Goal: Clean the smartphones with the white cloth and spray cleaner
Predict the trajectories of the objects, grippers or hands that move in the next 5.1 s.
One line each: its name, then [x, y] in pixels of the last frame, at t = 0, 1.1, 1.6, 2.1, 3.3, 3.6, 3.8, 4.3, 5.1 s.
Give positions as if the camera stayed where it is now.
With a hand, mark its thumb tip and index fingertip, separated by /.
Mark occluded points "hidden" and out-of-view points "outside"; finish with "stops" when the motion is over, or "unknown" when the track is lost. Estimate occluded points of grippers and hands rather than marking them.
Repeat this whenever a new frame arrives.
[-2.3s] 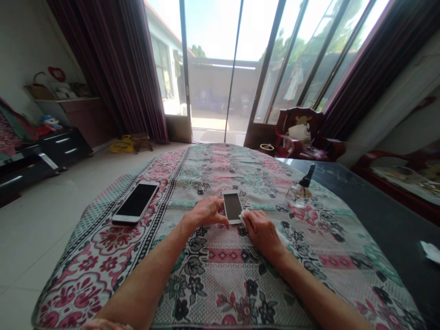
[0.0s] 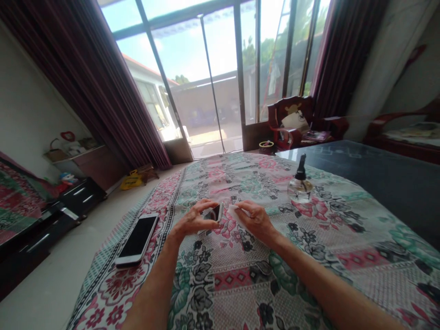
small white smartphone: [217, 214] [217, 214] [218, 216] [208, 208] [214, 209] [220, 209] [222, 210] [202, 214] [216, 222]
white cloth: [233, 210] [224, 216] [225, 214] [228, 211] [222, 220] [231, 230] [234, 228] [239, 223] [249, 226]
left hand: [218, 226]/[221, 207] [219, 226]/[222, 209] [221, 228]/[224, 212] [209, 215]/[214, 204] [217, 214]/[221, 203] [218, 217]/[223, 206] [219, 218]/[225, 207] [205, 207]/[208, 200] [202, 235]/[203, 209]
right hand: [237, 209]/[231, 210] [227, 218]/[222, 219] [230, 215]/[225, 216] [230, 211]/[225, 212] [221, 210]/[217, 211] [224, 209]/[222, 212] [226, 207]/[224, 210] [233, 199]/[232, 203] [238, 211]/[234, 206]

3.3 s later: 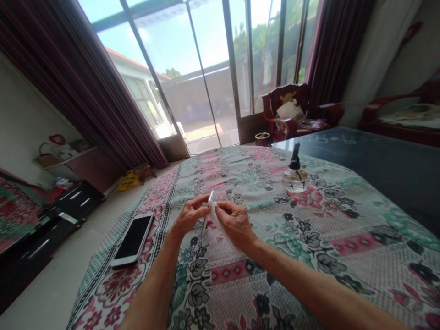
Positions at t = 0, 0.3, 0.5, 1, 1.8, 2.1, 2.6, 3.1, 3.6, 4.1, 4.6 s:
small white smartphone: [208, 205] [214, 204] [216, 206] [196, 210] [210, 218] [213, 219] [225, 212] stops
white cloth: [216, 215] [226, 225] [229, 222] [233, 217] [244, 219] [248, 228] [260, 223] [253, 216] [252, 204] [265, 201] [251, 202]
left hand: [211, 209]/[215, 198] [213, 213]/[218, 201] [214, 214]/[219, 202] [199, 203]/[203, 196] [198, 231]/[198, 206] [205, 225]/[205, 208] [215, 214]/[211, 196] [224, 215]/[215, 202] [234, 232]/[217, 197] stops
right hand: [215, 206]/[211, 207] [218, 204]/[216, 207] [220, 202]/[219, 205] [226, 193]/[225, 197] [232, 205]/[229, 200] [231, 213]/[227, 207] [244, 211]/[242, 216] [240, 200]/[236, 201] [223, 202]/[223, 206] [235, 192]/[236, 198] [223, 199]/[225, 203]

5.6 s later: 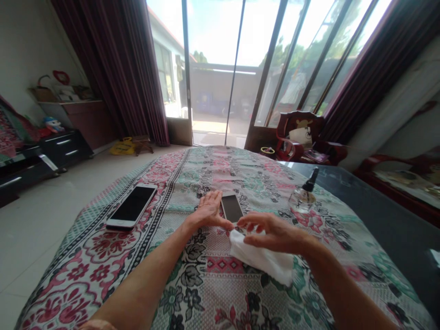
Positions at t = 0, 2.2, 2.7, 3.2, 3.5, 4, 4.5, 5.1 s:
small white smartphone: [232, 209] [269, 201] stops
white cloth: [263, 256] [262, 265] [262, 265] [262, 265] [262, 265] [262, 265] [277, 273] [245, 252]
large white smartphone: [133, 205] [133, 205] [136, 204] [139, 203] [156, 201] [224, 213] [230, 214] [229, 214]
left hand: [232, 227]/[223, 192] [221, 212]/[222, 202] [139, 220]/[121, 205] [136, 220]/[123, 205] [153, 221]/[141, 203] [230, 233]/[216, 209] [233, 230]/[225, 212] [219, 202]/[225, 207]
right hand: [246, 236]/[237, 228] [272, 206]/[267, 201] [160, 199]/[155, 189] [153, 191]/[149, 184] [171, 190]/[168, 182] [234, 198]/[229, 189] [249, 246]/[242, 231] [250, 257]/[241, 257]

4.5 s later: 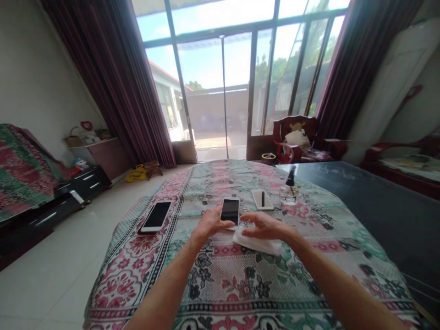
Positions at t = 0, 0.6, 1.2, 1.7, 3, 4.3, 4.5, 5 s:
white cloth: [258, 242] [237, 233] [234, 192] [228, 198] [226, 205] [224, 221] [227, 208] [225, 205]
left hand: [232, 224]/[225, 212] [221, 205]/[226, 209] [226, 221]/[229, 207] [228, 235]/[230, 206] [226, 234]/[228, 204] [228, 232]/[228, 204] [229, 232]/[229, 205] [226, 230]/[226, 201]
right hand: [244, 232]/[238, 223] [246, 241]/[239, 243] [236, 198]/[232, 197] [233, 201]/[231, 202] [232, 213]/[229, 216] [234, 228]/[229, 232] [236, 215]/[230, 216] [234, 211]/[227, 211]

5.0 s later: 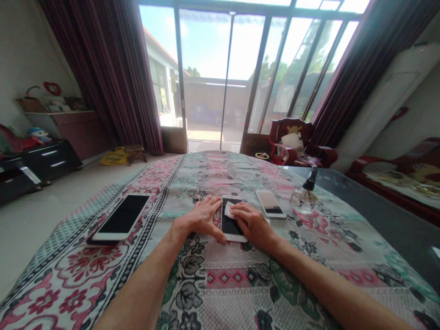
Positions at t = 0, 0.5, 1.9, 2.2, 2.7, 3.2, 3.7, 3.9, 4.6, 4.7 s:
white cloth: [230, 210] [230, 210] [223, 213] [217, 239] [234, 201] [233, 219] [225, 201] [236, 198] [239, 198] [233, 203]
left hand: [224, 243]/[224, 202] [221, 194]/[224, 199] stops
right hand: [237, 217]/[228, 215] [237, 216]/[228, 216] [226, 217]/[223, 222] [222, 243]/[220, 251] [236, 203]/[233, 208] [237, 224]/[233, 230] [225, 203]/[226, 209] [236, 199]/[236, 206] [239, 201]/[239, 206] [237, 203]/[235, 208]

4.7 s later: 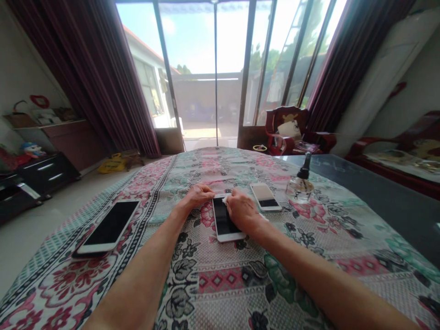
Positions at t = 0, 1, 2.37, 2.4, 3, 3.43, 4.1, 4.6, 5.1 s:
white cloth: [226, 200] [219, 207] [223, 212] [220, 213] [232, 217] [224, 220] [224, 228] [212, 244] [239, 224]
right hand: [229, 200]/[229, 205] [221, 210]/[221, 214] [226, 215]/[227, 223] [223, 216]/[224, 225] [237, 219]/[237, 228] [230, 222]/[229, 230] [233, 229]/[230, 240] [223, 242]/[219, 257] [248, 225]/[244, 234]

